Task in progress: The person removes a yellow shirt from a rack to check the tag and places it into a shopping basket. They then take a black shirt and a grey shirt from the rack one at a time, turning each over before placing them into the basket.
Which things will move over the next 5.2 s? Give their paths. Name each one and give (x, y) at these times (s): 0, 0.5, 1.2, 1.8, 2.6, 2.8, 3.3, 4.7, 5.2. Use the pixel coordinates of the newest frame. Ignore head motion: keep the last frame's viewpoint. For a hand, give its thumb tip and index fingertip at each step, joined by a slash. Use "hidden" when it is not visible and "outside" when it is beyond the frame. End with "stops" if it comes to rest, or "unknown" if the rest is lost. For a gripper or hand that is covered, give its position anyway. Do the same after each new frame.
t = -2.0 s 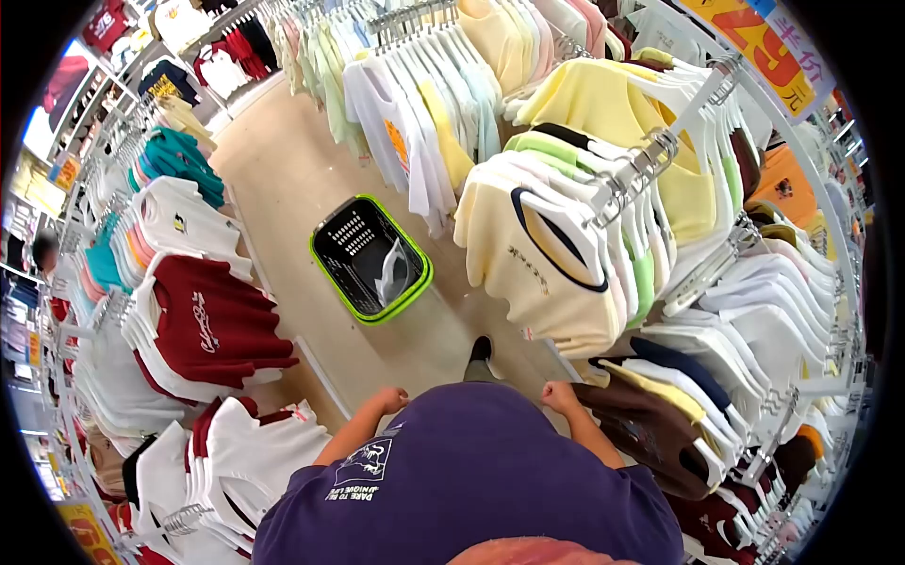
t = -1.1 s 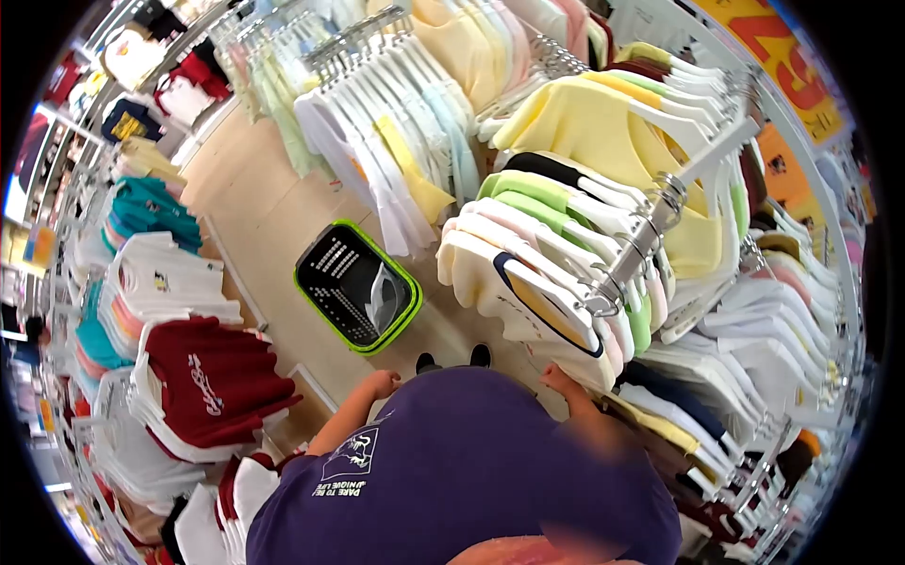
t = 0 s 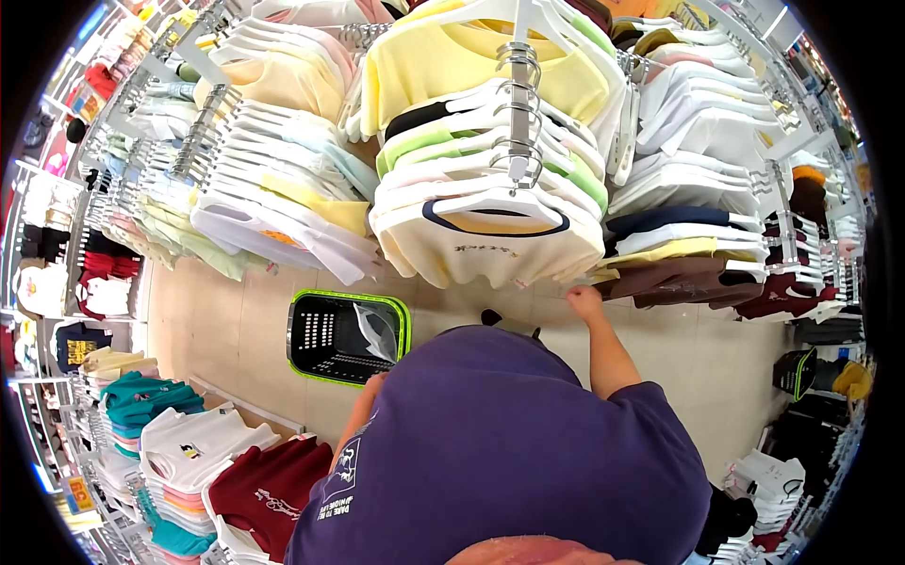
pale yellow shirt with navy collar: (485, 251) (485, 251) (474, 251) (475, 258) (488, 262) (494, 250) (542, 204) (560, 240) (543, 237)
white plastic hanger: (506, 203) (506, 203) (507, 195) (513, 198) (530, 188) (569, 140) (694, 80) (684, 39) (646, 15)
right hand: (568, 292)/(569, 292) (610, 212)/(609, 220) (531, 211)/(545, 192) (541, 236)/(549, 212) (588, 256)/(596, 241) (632, 233)/(640, 219) (739, 204)/(739, 183) (777, 222)/(781, 196) (771, 218)/(778, 190)

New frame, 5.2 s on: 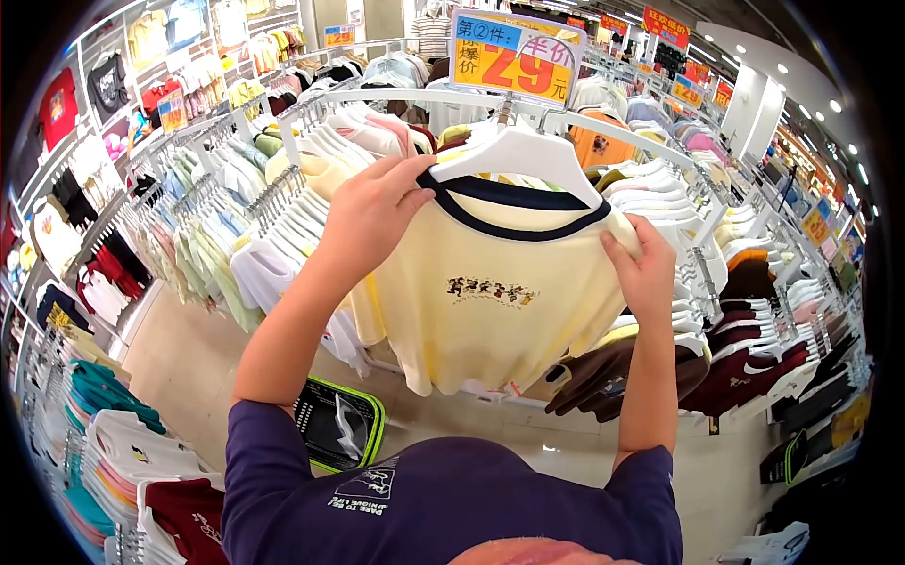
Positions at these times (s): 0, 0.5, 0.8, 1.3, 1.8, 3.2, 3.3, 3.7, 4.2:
pale yellow shirt with navy collar: (491, 292) (463, 270) (469, 269) (458, 240) (431, 263) (435, 270) (434, 276) (449, 310) (472, 371)
white plastic hanger: (520, 155) (474, 122) (448, 112) (444, 50) (364, 86) (447, 135) (449, 140) (487, 228) (489, 294)
left hand: (424, 193)/(429, 160) (377, 167)/(381, 137) (359, 156)/(360, 129) (336, 119)/(327, 94) (339, 124)/(332, 96) (351, 167)/(352, 138) (353, 179)/(356, 151) (395, 247)/(407, 216) (428, 313)/(425, 267)
right hand: (609, 234)/(614, 221) (575, 321)/(568, 303) (589, 313)/(575, 317) (561, 332)/(555, 302) (488, 376)/(485, 370) (489, 368)/(495, 363) (488, 377)/(484, 364) (546, 253)/(547, 214) (498, 282)/(479, 274)

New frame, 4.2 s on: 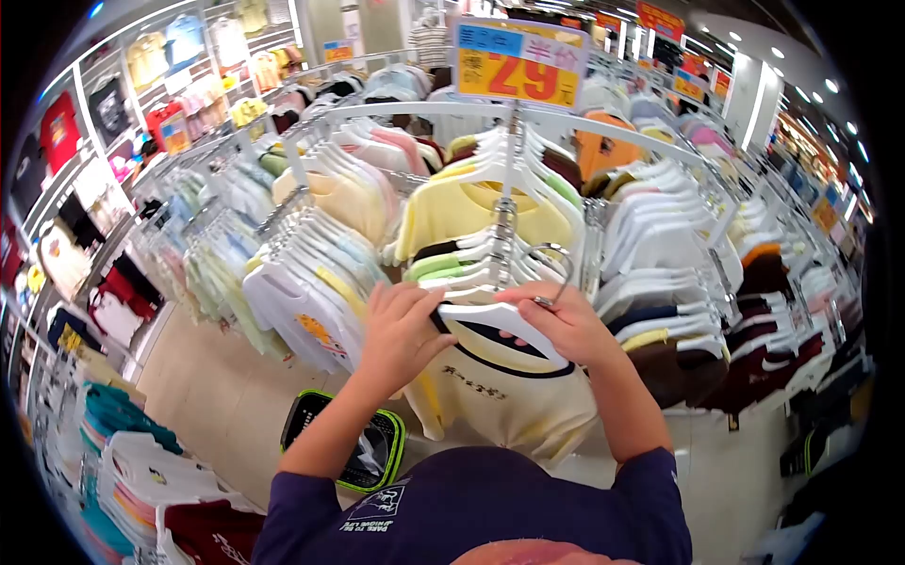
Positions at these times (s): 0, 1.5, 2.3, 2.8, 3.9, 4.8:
pale yellow shirt with navy collar: (495, 395) (494, 398) (472, 368) (490, 367) (483, 373) (484, 376)
white plastic hanger: (509, 316) (525, 338) (484, 289) (523, 278) (530, 282) (526, 287)
left hand: (447, 337)/(442, 291) (450, 354)/(456, 329) (413, 322)/(412, 300) (398, 356)/(402, 339) (370, 345)/(376, 344) (371, 350)/(375, 349)
right hand: (519, 304)/(498, 297) (540, 315)/(518, 320) (564, 348)/(572, 330) (586, 345)/(590, 333) stops

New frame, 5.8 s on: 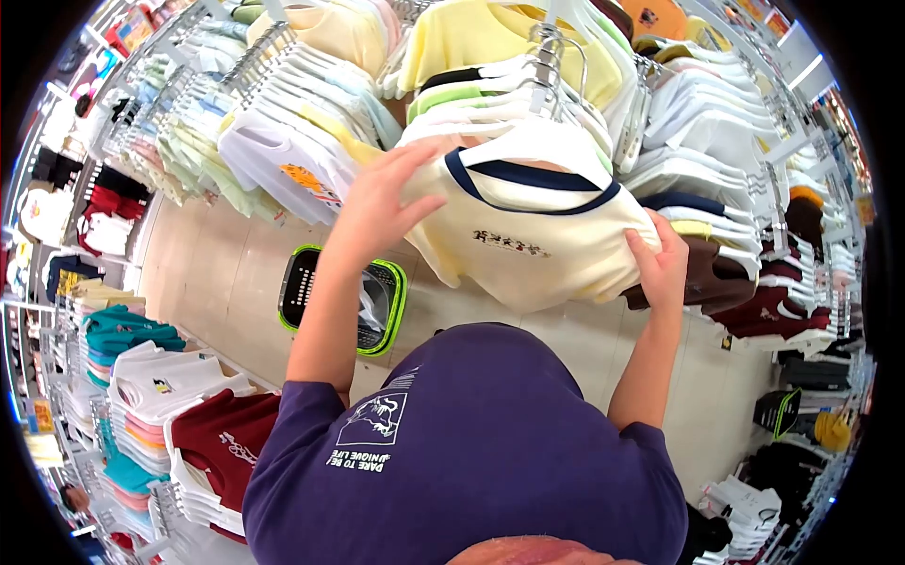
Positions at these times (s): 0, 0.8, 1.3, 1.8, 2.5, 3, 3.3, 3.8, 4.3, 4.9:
pale yellow shirt with navy collar: (516, 246) (426, 282) (382, 341) (381, 350) (446, 271) (482, 272) (484, 277) (505, 274) (531, 267) (535, 270)
white plastic hanger: (544, 144) (429, 187) (352, 242) (346, 246) (432, 189) (483, 186) (503, 191) (543, 181) (566, 181) (593, 193)
left hand: (437, 196)/(434, 149) (359, 248)/(349, 225) (318, 317)/(299, 300) (315, 323)/(296, 305) (361, 250)/(350, 223) (399, 236)/(393, 206) (416, 231)/(415, 201) (445, 203)/(449, 174) (461, 217)/(478, 206) (455, 214)/(460, 204)
right hand: (630, 232)/(636, 213) (585, 207)/(587, 182) outside outside (478, 171)/(472, 92) (513, 198)/(523, 117) (529, 204)/(536, 136) (569, 195)/(580, 133) (590, 197)/(597, 134) (617, 205)/(623, 156)

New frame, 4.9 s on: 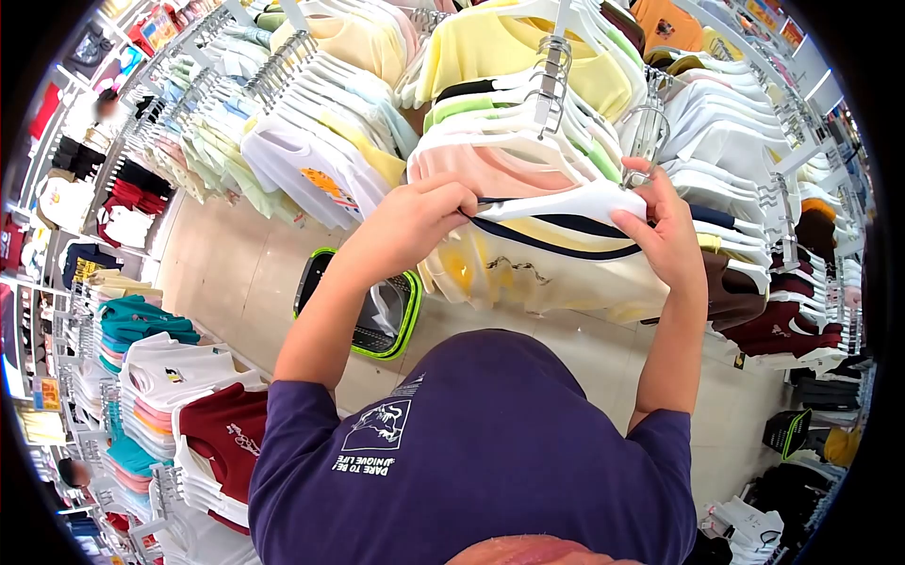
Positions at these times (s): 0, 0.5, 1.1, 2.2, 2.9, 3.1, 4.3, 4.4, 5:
pale yellow shirt with navy collar: (534, 275) (538, 270) (544, 266) (572, 269) (545, 301) (546, 301) (506, 304) (505, 301) (501, 277)
white plastic hanger: (594, 202) (603, 199) (608, 199) (615, 181) (505, 207) (542, 162) (512, 165) (517, 165) (523, 157)
left hand: (459, 220)/(463, 210) (439, 227)/(440, 218) (439, 241)/(433, 237) (451, 247)/(443, 237) (545, 286)/(560, 264) (539, 293)/(554, 287) (504, 303)/(516, 294) (502, 301)/(514, 291) (492, 273)/(508, 255)
right hand: (617, 213)/(624, 165) (634, 207)/(641, 188) (640, 206)/(646, 187) (654, 200)/(658, 182) (547, 221)/(553, 195) (598, 188)/(605, 166) (537, 176)/(544, 156) (542, 176)/(549, 155) (548, 256)/(535, 246)

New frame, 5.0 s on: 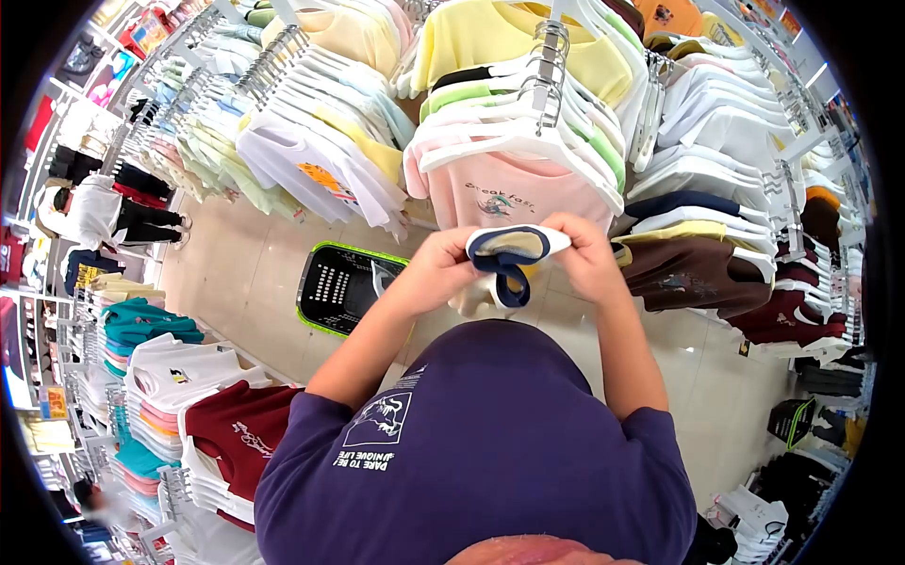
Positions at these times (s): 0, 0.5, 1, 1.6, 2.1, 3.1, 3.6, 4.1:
pale yellow shirt with navy collar: (502, 268) (515, 247) (533, 247) (523, 245) (549, 263) (554, 233) (533, 263) (514, 235)
left hand: (493, 265)/(509, 246) (417, 197)/(415, 171) (447, 230)/(451, 212) (442, 227)/(441, 216) (445, 217)/(449, 204) (513, 228)/(537, 205) (543, 212)/(553, 198) (532, 157)/(526, 144)
right hand: (550, 246)/(536, 236) (624, 200)/(617, 191) (620, 195)/(616, 192) (607, 218)/(613, 209) (620, 222)/(617, 240) (596, 215)/(576, 223) (571, 202)/(543, 202) (517, 230)/(567, 150)

